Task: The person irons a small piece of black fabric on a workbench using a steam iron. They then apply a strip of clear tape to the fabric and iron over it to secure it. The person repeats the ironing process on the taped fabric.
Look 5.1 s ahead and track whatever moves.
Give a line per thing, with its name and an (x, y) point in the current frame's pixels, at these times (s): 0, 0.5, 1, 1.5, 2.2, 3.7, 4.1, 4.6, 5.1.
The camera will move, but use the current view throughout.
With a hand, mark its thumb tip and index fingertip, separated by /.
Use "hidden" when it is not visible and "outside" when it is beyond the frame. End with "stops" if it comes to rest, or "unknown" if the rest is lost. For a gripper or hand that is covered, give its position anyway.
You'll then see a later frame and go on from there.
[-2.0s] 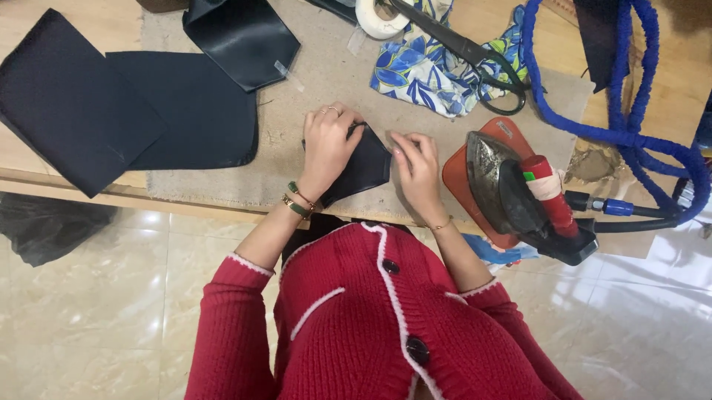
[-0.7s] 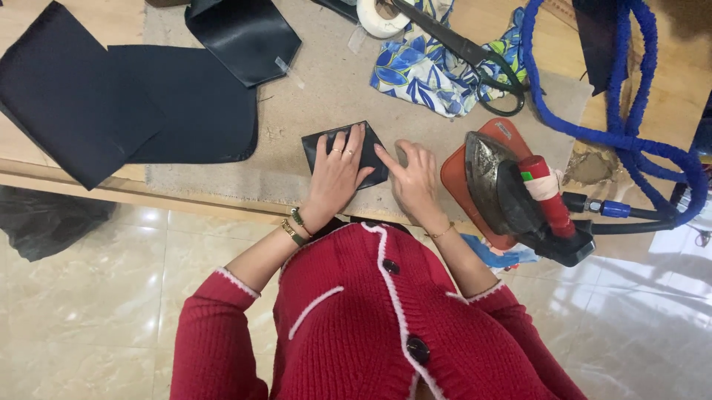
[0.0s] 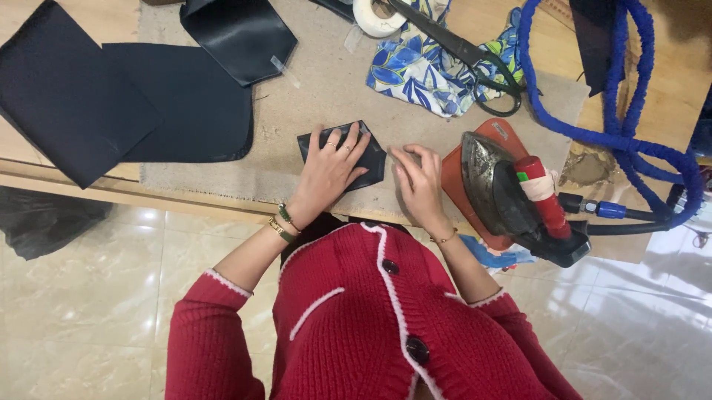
clear tape strip: (285, 71) (285, 71) (285, 71) (378, 127) (375, 163) stops
right hand: (399, 166)/(390, 149) (382, 169)/(375, 152) (316, 83)/(312, 79) (378, 130)/(382, 127) (376, 169)/(381, 171) (378, 177)/(377, 174) (381, 178)/(378, 174) (373, 181)/(373, 174) (382, 178)/(377, 173)

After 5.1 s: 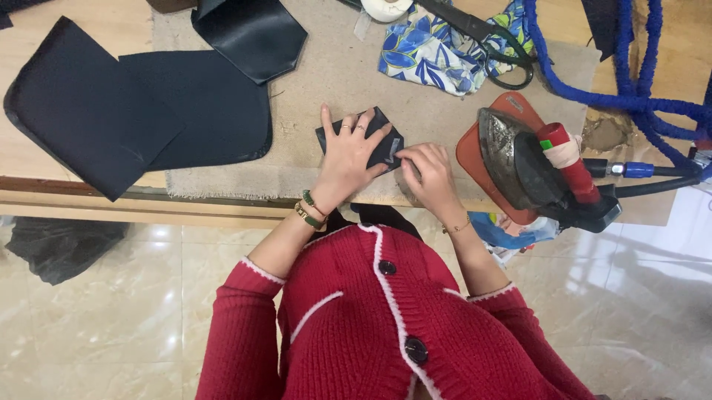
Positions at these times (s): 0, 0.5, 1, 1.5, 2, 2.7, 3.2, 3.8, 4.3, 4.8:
right hand: (403, 160)/(397, 156) (397, 161)/(395, 158) (404, 159)/(398, 153) (397, 166)/(394, 161) (401, 158)/(399, 155) (394, 170)/(396, 161) (396, 149)/(397, 142) (395, 141)/(396, 139) (398, 139)/(406, 142) (404, 141)/(397, 141)

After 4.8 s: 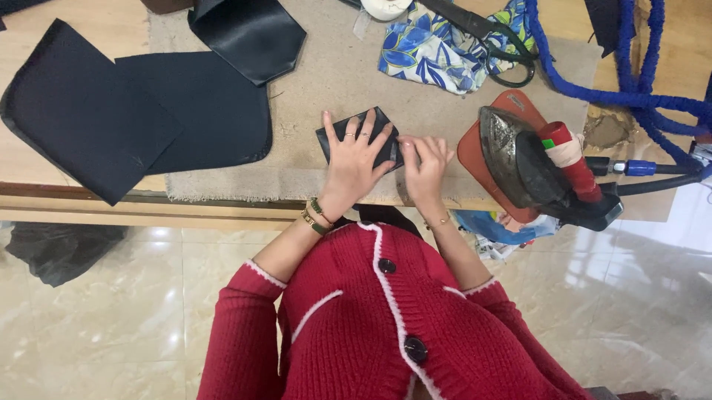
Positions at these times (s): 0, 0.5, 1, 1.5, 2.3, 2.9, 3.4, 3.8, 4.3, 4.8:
clear tape strip: (394, 151) (395, 149) (395, 149) (395, 149) (391, 152) (395, 148) (394, 150) (394, 151) (386, 163) (386, 163)
left hand: (394, 163)/(391, 126) (392, 159)/(391, 126) (390, 161)/(390, 127) (390, 161)/(390, 127) (386, 149)/(389, 128) (384, 154)/(395, 130) (390, 160)/(398, 132) (387, 158)/(398, 134) (380, 170)/(392, 146) (381, 177)/(397, 146)
right hand: (405, 141)/(398, 142) (399, 169)/(410, 161) (394, 176)/(394, 168) (403, 178)/(400, 165) (399, 158)/(396, 145) (387, 166)/(397, 152) (409, 147)/(414, 139) (395, 157)/(403, 163) (461, 79)/(478, 63) (466, 37)/(472, 58)

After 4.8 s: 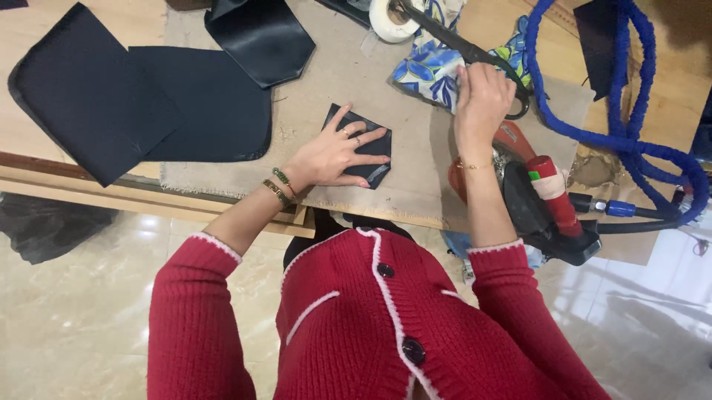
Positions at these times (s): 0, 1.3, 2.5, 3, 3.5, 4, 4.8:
clear tape strip: (377, 174) (377, 174) (377, 174) (335, 169) (294, 163) (254, 158) (255, 155)
blue floral cloth: (445, 67) (433, 92) stops
steam iron with red handle: (535, 203) (518, 187) (454, 150) (456, 153) (455, 154) (453, 158) (450, 141)
left hand: (371, 188)/(390, 160) (372, 188)/(360, 160) (368, 176)/(358, 165) (381, 181)/(370, 178) (384, 193)/(380, 196) (255, 163)/(244, 168) (256, 161)/(243, 163)
right hand: (464, 65)/(469, 86) (522, 178)/(535, 152) (443, 156)/(460, 139) (447, 154)/(465, 135) (446, 156)/(463, 136) (444, 166)/(463, 145) (436, 146)/(457, 127)

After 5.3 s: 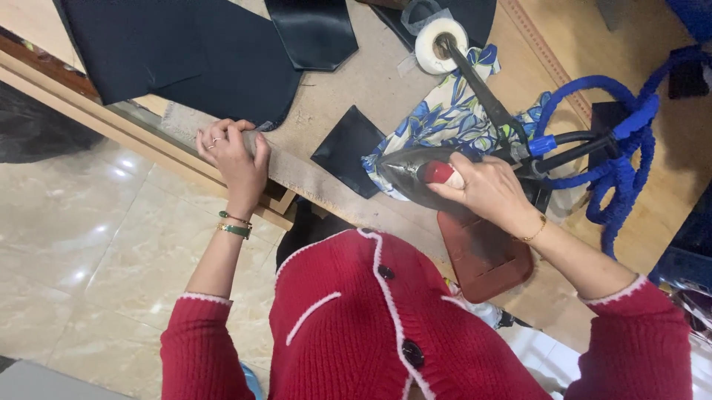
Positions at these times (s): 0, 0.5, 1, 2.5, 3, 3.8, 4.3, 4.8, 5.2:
small black fabric piece: (352, 150) (352, 150) (356, 150) (356, 164) (345, 164) (341, 164) (341, 165) (350, 160) (347, 159)
steam iron with red handle: (447, 182) (453, 197) (464, 216) (505, 244) stops
left hand: (260, 134)/(248, 130) (274, 128)/(265, 123) (371, 178)/(380, 169) (365, 139)/(361, 127) (328, 158)/(309, 142) (267, 133)/(252, 125) (263, 127)/(258, 127) (329, 140)/(329, 136) (358, 162)/(363, 140)
right hand: (432, 187)/(458, 176) (436, 201)/(464, 189) (452, 214)/(476, 206) (442, 177)/(460, 155) (377, 164)/(381, 152) (351, 140)/(366, 126) (355, 147)/(370, 142) (374, 141)/(376, 137) (374, 142)/(376, 140)

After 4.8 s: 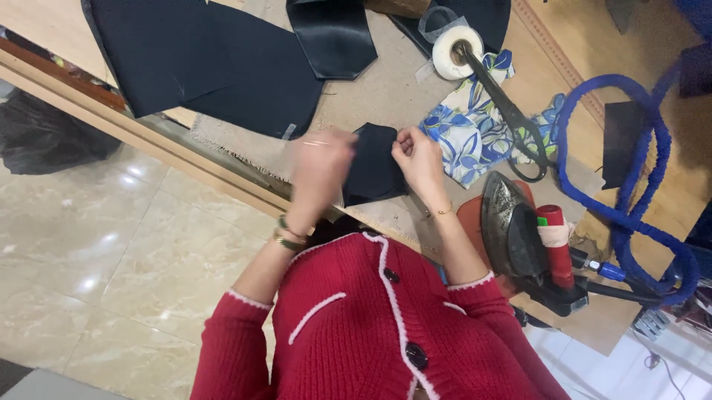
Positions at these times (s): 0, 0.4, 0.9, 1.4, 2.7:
clear tape strip: (288, 132) (288, 132) (288, 130) (387, 140) hidden
left hand: (355, 146)/(356, 142) (381, 166)/(387, 145) (287, 136)/(277, 127) (383, 147)/(387, 128) (397, 171)/(390, 139)

